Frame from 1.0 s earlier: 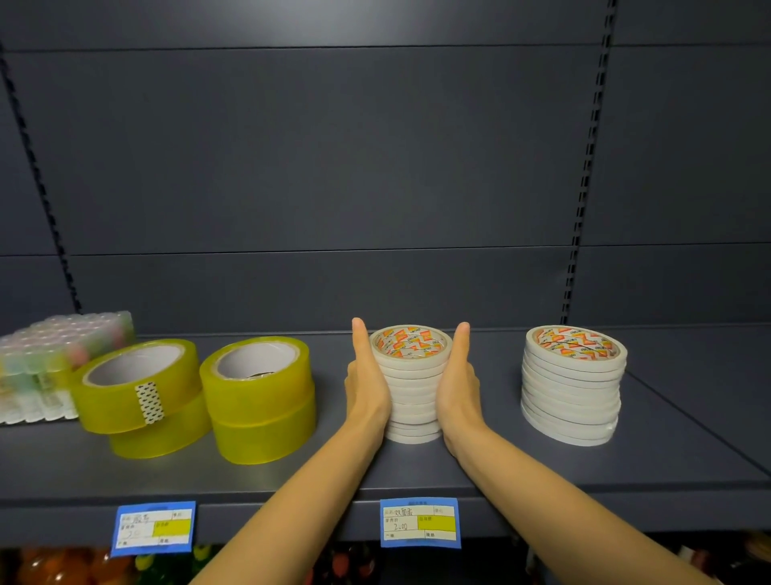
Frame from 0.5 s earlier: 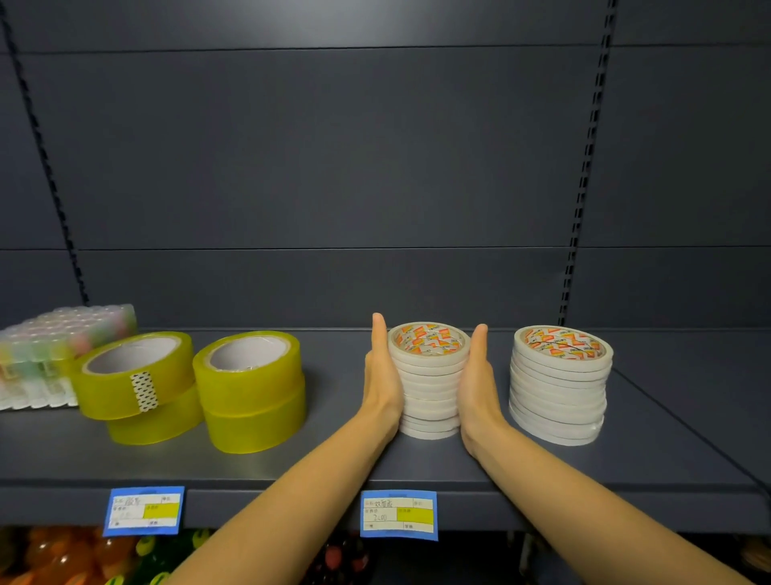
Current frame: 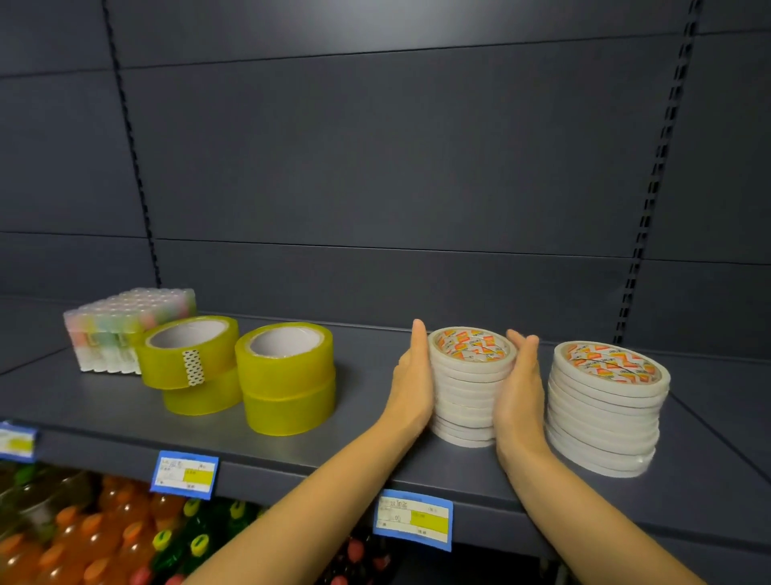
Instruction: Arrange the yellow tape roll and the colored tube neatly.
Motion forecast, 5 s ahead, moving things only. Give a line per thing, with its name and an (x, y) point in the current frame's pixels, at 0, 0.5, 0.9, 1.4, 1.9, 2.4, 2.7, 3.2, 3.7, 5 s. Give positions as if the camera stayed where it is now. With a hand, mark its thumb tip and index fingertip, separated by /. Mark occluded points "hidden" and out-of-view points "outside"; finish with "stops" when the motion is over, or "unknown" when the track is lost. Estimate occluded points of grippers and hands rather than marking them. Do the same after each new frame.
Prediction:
pair of yellow tape rolls: (287, 376) (287, 376) (287, 377) (334, 376) stops
pair of yellow tape rolls with patterned tabs: (192, 364) (192, 364) (192, 364) (192, 364) (192, 364) (206, 361) (215, 360) (232, 364) (215, 362) (215, 362)
pack of colored tubes: (124, 329) (124, 329) (124, 329) (124, 329) (124, 329) (124, 329) (124, 329) (124, 329) (124, 329) (111, 342)
left hand: (420, 319)/(462, 343) (229, 378)/(235, 368) (244, 339)/(272, 337) (287, 336)/(312, 342) (118, 312)/(146, 303) (182, 305)/(216, 321) (185, 303)/(231, 323) (195, 309)/(238, 328) (35, 298)/(62, 294) (41, 307)/(112, 328)
right hand: (529, 337)/(503, 322) (342, 332)/(329, 320) (350, 334)/(330, 348) (373, 333)/(363, 345) (219, 317)/(230, 298) (248, 318)/(235, 338) (251, 317)/(235, 331) (264, 318)/(263, 330) (78, 320)/(111, 275) (113, 322)/(133, 333)

